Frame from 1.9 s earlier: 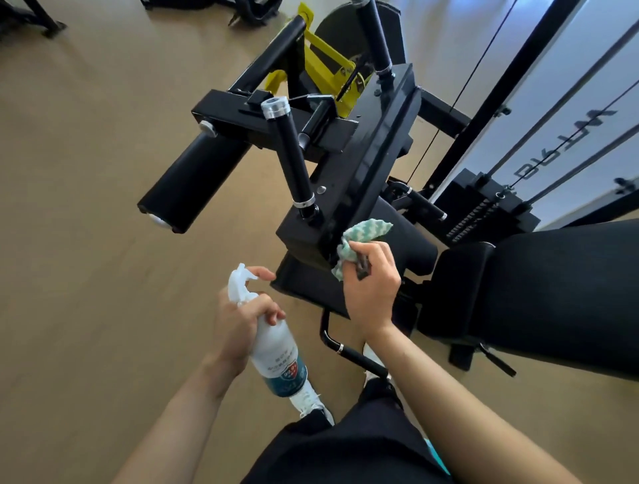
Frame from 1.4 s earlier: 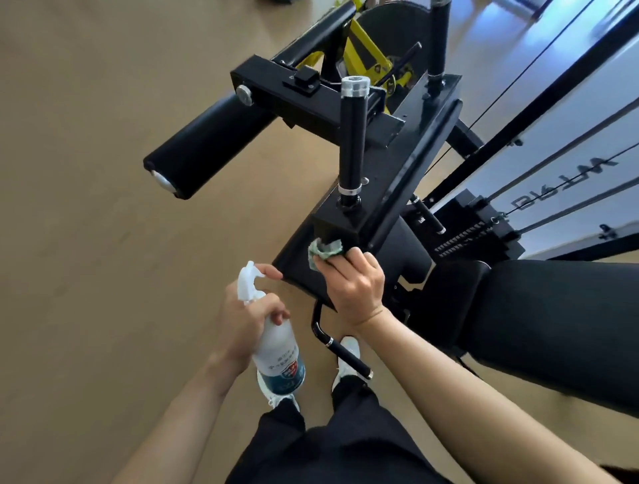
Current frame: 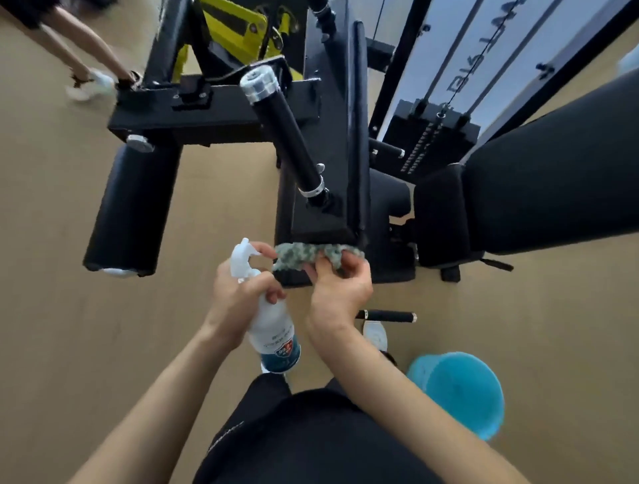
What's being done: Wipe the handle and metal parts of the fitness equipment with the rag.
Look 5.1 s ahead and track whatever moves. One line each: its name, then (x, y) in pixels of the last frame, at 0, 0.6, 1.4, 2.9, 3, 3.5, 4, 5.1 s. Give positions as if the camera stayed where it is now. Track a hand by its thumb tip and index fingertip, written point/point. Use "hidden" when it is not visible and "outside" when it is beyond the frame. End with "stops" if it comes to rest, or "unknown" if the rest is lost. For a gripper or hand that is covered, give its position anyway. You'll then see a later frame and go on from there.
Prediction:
white spray bottle with teal label: (268, 317) (240, 308) (380, 244) (464, 117) (475, 110) (473, 79) (422, 85) (392, 85)
green and white striped rag: (315, 255) (333, 257) (378, 175) (365, 39) (364, 25) (365, 75) (360, 80) (362, 37)
left hand: (271, 287)/(278, 260) (251, 275)/(264, 250) (379, 214)/(387, 182) (459, 92)/(443, 74) (466, 80)/(444, 68) (462, 48)/(440, 27) (415, 38)/(377, 17) (382, 40)/(351, 35)
right hand: (315, 254)/(330, 254) (358, 253)/(355, 244) (379, 193)/(368, 176) (362, 57)/(361, 38) (362, 39)/(361, 22) (363, 104)/(360, 71) (361, 102)/(353, 73) (347, 28)/(349, 32)

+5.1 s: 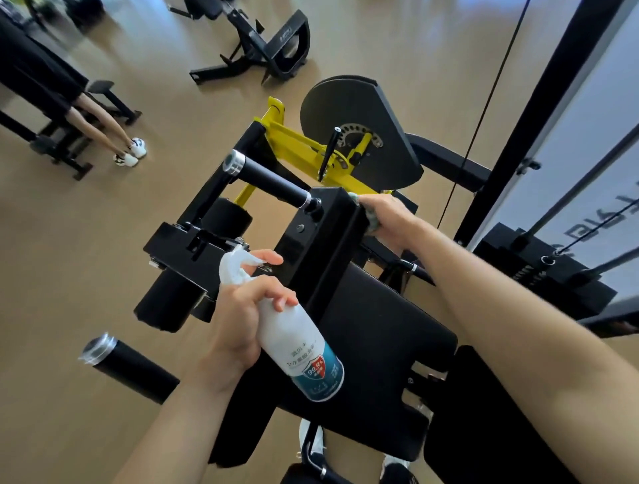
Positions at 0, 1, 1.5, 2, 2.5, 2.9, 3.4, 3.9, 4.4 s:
white spray bottle with teal label: (288, 335) (300, 306) (303, 306) (313, 302) (307, 301) (309, 314) (294, 355) (281, 387) (261, 399)
green and white striped rag: (367, 216) (352, 194) (363, 202) (366, 211) (353, 203) (368, 249) (365, 237) (354, 264) hidden
left hand: (281, 294)/(281, 262) (294, 270)/(294, 246) (303, 273)/(294, 246) (313, 268)/(304, 244) (308, 268)/(301, 241) (310, 280)/(305, 253) (292, 318)/(288, 283) (277, 350)/(270, 308) (254, 359)/(253, 321)
right hand: (355, 203)/(351, 211) (342, 175)/(327, 205) (367, 156)/(329, 201) (378, 171)/(338, 209) (353, 173)/(329, 208) (389, 236)/(354, 233) (367, 228)/(371, 213) (345, 235)/(339, 240) (323, 248)/(364, 222)

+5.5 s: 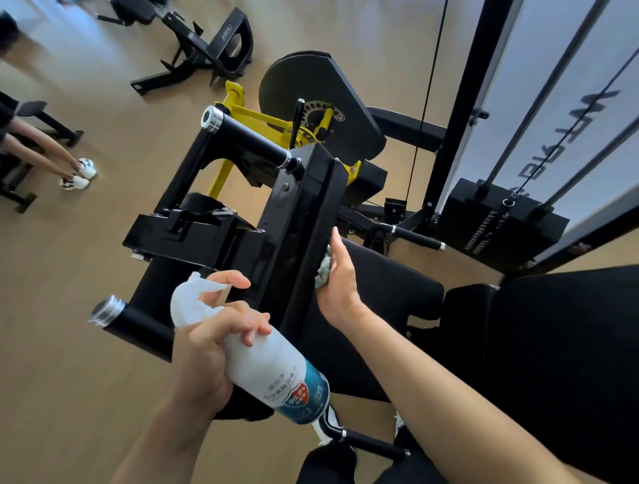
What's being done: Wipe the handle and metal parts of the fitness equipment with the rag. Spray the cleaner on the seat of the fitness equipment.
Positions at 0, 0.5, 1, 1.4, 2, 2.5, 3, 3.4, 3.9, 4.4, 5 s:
white spray bottle with teal label: (262, 360) (243, 388) (229, 421) (193, 477) outside outside outside outside outside (520, 468) (471, 474)
green and white striped rag: (323, 268) (323, 267) (322, 274) (302, 354) (415, 453) outside hidden hidden hidden hidden hidden
left hand: (248, 325)/(251, 292) (233, 355)/(233, 313) (218, 382)/(225, 345) (196, 443)/(212, 400) (328, 456)/(337, 406) (512, 459)/(527, 422) outside outside outside (542, 376)/(541, 395) (496, 396)/(491, 405)
right hand: (333, 230)/(319, 227) (341, 231)/(303, 235) (341, 238)/(324, 226) (318, 314)/(288, 311) (412, 444)/(393, 430) outside/(481, 469) outside outside outside outside outside

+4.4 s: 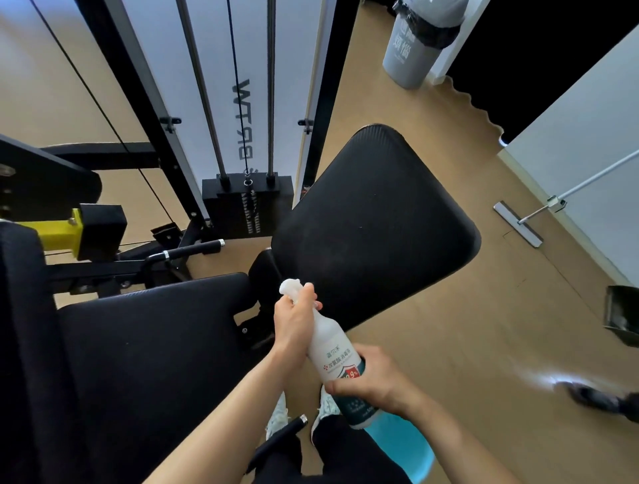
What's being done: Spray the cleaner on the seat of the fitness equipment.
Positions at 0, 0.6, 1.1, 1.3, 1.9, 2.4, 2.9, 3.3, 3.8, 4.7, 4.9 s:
white spray bottle with teal label: (330, 352) (319, 386) (304, 395) (311, 392) (336, 369) (344, 355) (359, 382) (365, 373) (375, 378) (409, 336) (420, 327)
green and white striped rag: hidden hidden hidden hidden (355, 364) (355, 351) (355, 335) (349, 332) (347, 315) (405, 272) (412, 264)
left hand: (309, 285)/(316, 298) (302, 321)/(306, 330) (280, 335)/(289, 350) (294, 330)/(299, 337) (343, 316)/(344, 327) (374, 335)/(371, 317) (349, 338)/(354, 321) (328, 315)/(336, 320) (340, 328)/(338, 321) (398, 243)/(387, 229) (412, 262)/(397, 258)
right hand: (325, 391)/(335, 369) (312, 423)/(326, 406) (298, 430)/(310, 413) (305, 434)/(316, 412) (318, 397)/(335, 356) (328, 340)/(326, 338) (365, 368)/(358, 365) (375, 366)/(374, 366) (371, 329)/(370, 322) (422, 290)/(426, 297) (436, 284)/(443, 295)

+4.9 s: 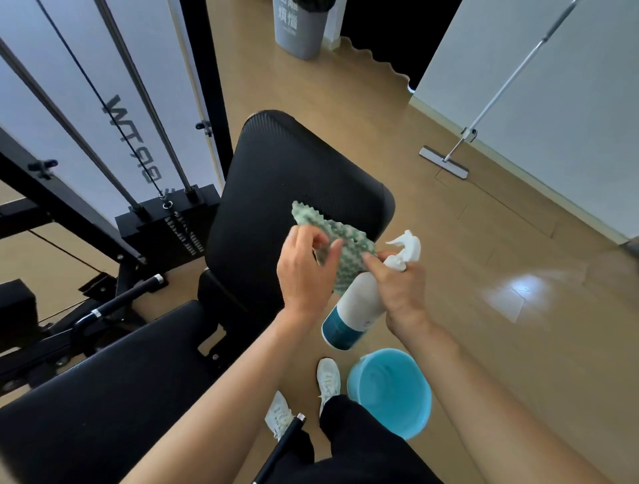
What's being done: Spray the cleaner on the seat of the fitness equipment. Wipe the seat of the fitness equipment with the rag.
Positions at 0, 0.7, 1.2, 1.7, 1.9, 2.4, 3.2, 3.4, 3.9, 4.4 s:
white spray bottle with teal label: (363, 299) (392, 265) (375, 290) (378, 295) (387, 300) (394, 278) (407, 298) (400, 292) (385, 315) (376, 326)
green and white striped rag: (337, 242) (320, 202) (341, 234) (337, 264) (314, 279) (316, 232) (272, 166) (327, 213) (252, 169) (301, 276)
left hand: (337, 241)/(321, 242) (345, 222)/(332, 191) (347, 259)/(347, 235) (319, 267)/(327, 255) (256, 258)/(279, 265) (331, 223)/(354, 216) (290, 134)/(254, 120) (357, 209)/(334, 172) (263, 150)/(237, 132) (333, 279)/(306, 248)
right hand: (366, 254)/(373, 263) (385, 224)/(388, 241) (364, 239)/(360, 244) (362, 256)/(370, 256) (372, 261)/(377, 264) (382, 227)/(392, 228) (394, 245)/(399, 245) (385, 246)/(392, 242) (365, 269)/(365, 266) (353, 290)/(354, 281)

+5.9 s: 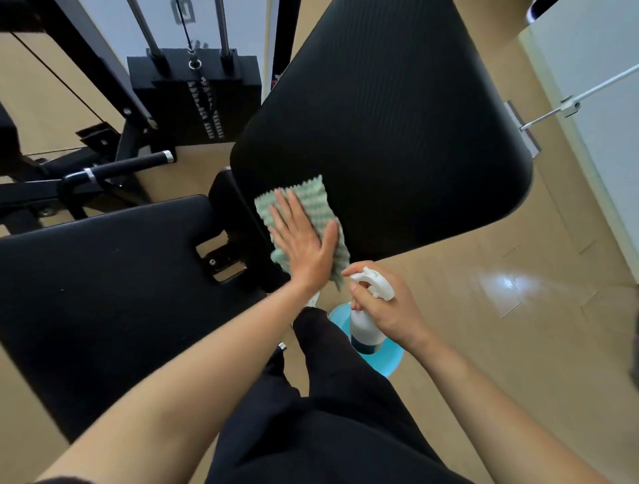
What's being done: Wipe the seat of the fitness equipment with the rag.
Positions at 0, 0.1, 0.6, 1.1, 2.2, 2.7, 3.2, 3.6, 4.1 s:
white spray bottle with teal label: (368, 316) (365, 317) (342, 316) (340, 307) (375, 310) (429, 316) (455, 349) (461, 372) (412, 380)
green and white striped rag: (303, 226) (300, 246) (252, 171) (290, 156) (287, 103) outside (481, 128) (373, 208) (308, 245)
left hand: (333, 219)/(288, 194) (328, 243)/(286, 222) (248, 137)/(224, 146) (326, 141)/(276, 109) (284, 58)/(300, 95) outside (556, 200)/(536, 200) (371, 264)/(377, 249) (307, 290)/(316, 277)
right hand: (356, 283)/(345, 277) (352, 282)/(341, 276) (325, 280)/(316, 275) (323, 275)/(308, 271) (360, 265)/(349, 259) (420, 266)/(414, 261) (456, 294)/(450, 292) (464, 319)/(459, 314) (409, 329)/(399, 323)

